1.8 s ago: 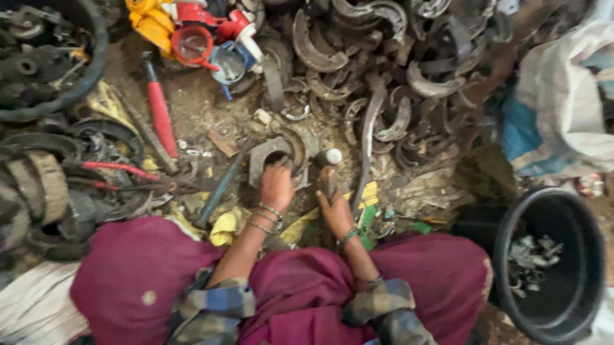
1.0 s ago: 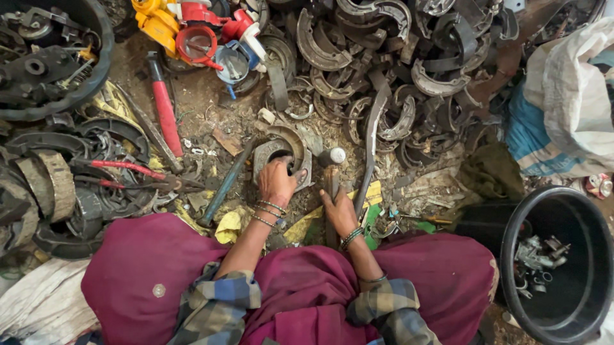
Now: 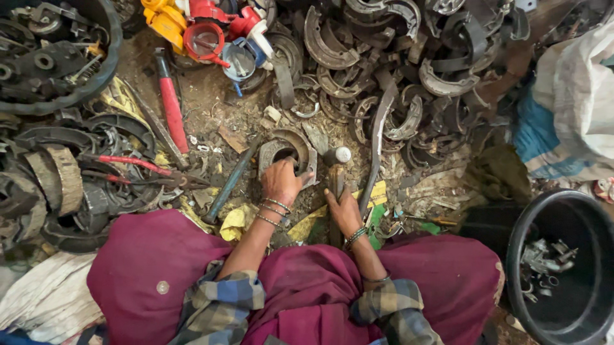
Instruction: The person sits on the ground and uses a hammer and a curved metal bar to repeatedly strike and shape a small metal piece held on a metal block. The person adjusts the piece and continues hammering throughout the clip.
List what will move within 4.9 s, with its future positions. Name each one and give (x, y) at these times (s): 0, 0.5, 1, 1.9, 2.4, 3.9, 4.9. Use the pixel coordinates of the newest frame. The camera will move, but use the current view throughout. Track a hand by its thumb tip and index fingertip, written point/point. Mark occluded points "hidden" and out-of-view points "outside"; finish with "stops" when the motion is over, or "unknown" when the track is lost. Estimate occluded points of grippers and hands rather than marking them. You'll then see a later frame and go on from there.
hammer with wooden handle: (337, 181) (339, 181) (338, 181) (337, 181) (341, 179) (357, 177) (417, 199)
curved metal brake shoe: (298, 142) (293, 139) (278, 132) (280, 134) (282, 133) (276, 135) (275, 130)
left hand: (313, 174)/(292, 169) (284, 138)/(280, 123) (282, 132)/(280, 125) (294, 147)/(292, 125) (294, 143)/(291, 124) (287, 146)/(285, 133) (286, 139)/(281, 125)
right hand: (326, 191)/(339, 191) (329, 192)/(343, 195) (328, 191)/(341, 189) (326, 192)/(339, 192) (328, 194)/(341, 185) (342, 196)/(354, 183) (431, 189)/(421, 186)

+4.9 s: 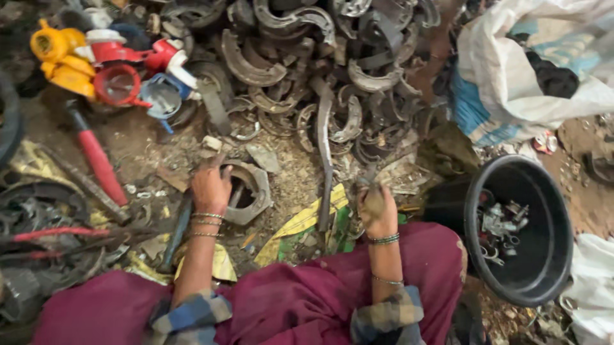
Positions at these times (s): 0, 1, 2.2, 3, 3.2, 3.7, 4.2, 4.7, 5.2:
hammer with wooden handle: (372, 195) (395, 171) stops
long curved metal blade: (325, 153) (324, 153) (318, 155) (320, 143) (270, 156) (274, 173) (408, 139) (378, 137) (279, 147)
curved metal brake shoe: (217, 162) (225, 170) (224, 180) (224, 179) (224, 178) (223, 179) (226, 180) (229, 172) (230, 171)
left hand: (231, 168)/(222, 156) (225, 180)/(223, 160) (229, 190)/(215, 180) (228, 193)/(213, 183) (228, 192)/(214, 178) (227, 192)/(215, 179) (228, 193)/(217, 188) stops
right hand: (384, 182)/(374, 181) (319, 194)/(330, 188) (310, 203)/(327, 194) (306, 205)/(317, 193) (288, 221)/(295, 209) (286, 226)/(295, 207) (315, 222)/(319, 215) (317, 223)/(324, 214) (297, 221)/(305, 215)

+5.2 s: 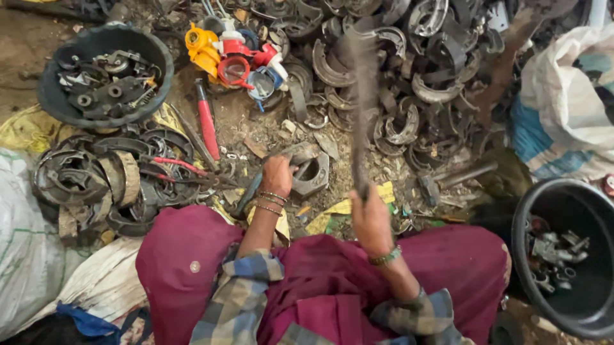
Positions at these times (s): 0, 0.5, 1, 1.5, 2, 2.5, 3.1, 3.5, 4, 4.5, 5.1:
long curved metal blade: (363, 115) (357, 150) (329, 157) (388, 117) (522, 167) (487, 91) (460, 94) (359, 137) (322, 151) (331, 162) (353, 149)
right hand: (356, 197)/(363, 195) (353, 201)/(362, 202) (335, 202)/(344, 197) (356, 192)/(366, 181) (396, 181)/(398, 176) (392, 176)/(396, 175) (379, 183)/(388, 184) (353, 195)/(362, 193) (340, 206)/(353, 193) (342, 205)/(353, 201) (352, 199)/(363, 196)

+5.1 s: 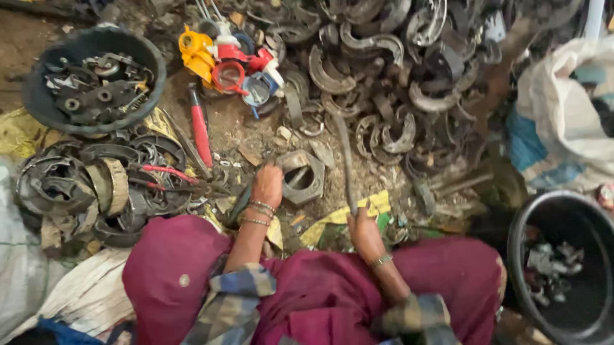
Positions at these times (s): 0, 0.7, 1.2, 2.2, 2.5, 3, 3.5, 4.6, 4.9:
long curved metal blade: (345, 153) (315, 133) (319, 153) (310, 153) (394, 114) (361, 117) (358, 116) (384, 104) (304, 150)
right hand: (343, 204)/(355, 201) (336, 211)/(346, 207) (332, 205)/(342, 198) (331, 217)/(341, 213) (359, 205)/(368, 202) (352, 204)/(360, 199) (352, 204)/(359, 199) (356, 195)/(365, 192) (328, 211)/(337, 208)

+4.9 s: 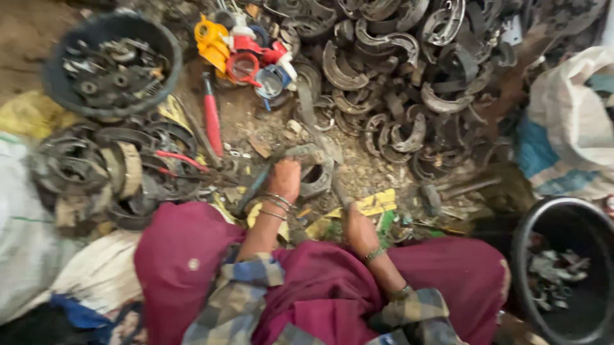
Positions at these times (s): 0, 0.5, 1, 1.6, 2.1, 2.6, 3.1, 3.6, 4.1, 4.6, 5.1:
long curved metal blade: (321, 149) (324, 153) (331, 156) (350, 141) (352, 138) (348, 165) (343, 170) stops
curved metal brake shoe: (304, 158) (308, 159) (308, 161) (311, 167) (313, 165) (316, 165) (314, 145) (288, 145) (297, 144) (306, 141) (307, 139)
left hand: (293, 169)/(292, 173) (300, 169)/(297, 174) (299, 174)/(297, 178) (298, 176)/(297, 178) (299, 174)/(299, 178) (303, 178)/(306, 157) (313, 161)/(306, 143) (275, 138)/(280, 136) (288, 147)/(286, 146) (296, 139)/(290, 142) (292, 139)/(295, 144)
right hand: (342, 210)/(351, 207) (348, 207)/(358, 203) (353, 210)/(363, 205) (356, 204)/(366, 199) (357, 209)/(367, 201) (351, 215)/(358, 220) (344, 219)/(354, 221) stops

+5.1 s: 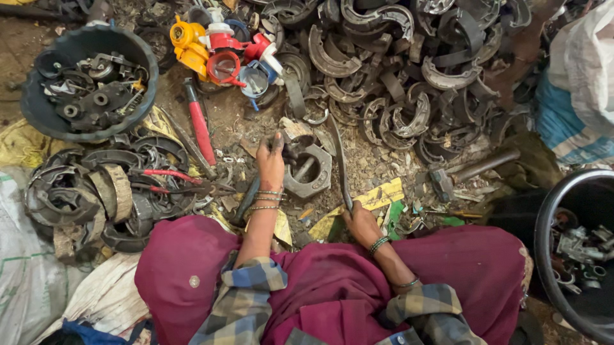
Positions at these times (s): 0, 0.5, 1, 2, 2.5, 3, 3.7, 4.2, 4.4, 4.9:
long curved metal blade: (341, 161) (337, 146) (429, 117) (441, 132) (437, 124) (460, 129) (324, 147) (324, 141) (397, 86) (393, 81)
curved metal brake shoe: (295, 132) (302, 142) (303, 145) (303, 143) (304, 144) (303, 144) (302, 149) (302, 142) stops
left hand: (278, 134)/(283, 139) (293, 142)/(291, 144) (298, 146)/(288, 144) (295, 143)/(295, 146) (295, 144)/(294, 148) (295, 144)/(292, 145) stops
right hand: (343, 209)/(354, 210) (343, 212)/(353, 201) (358, 203)/(367, 195) (357, 200)/(365, 195) (355, 199)/(365, 193) (361, 198)/(370, 190) (336, 201)/(347, 192) (334, 194)/(345, 190) (366, 187)/(373, 185) (368, 187)/(377, 183)

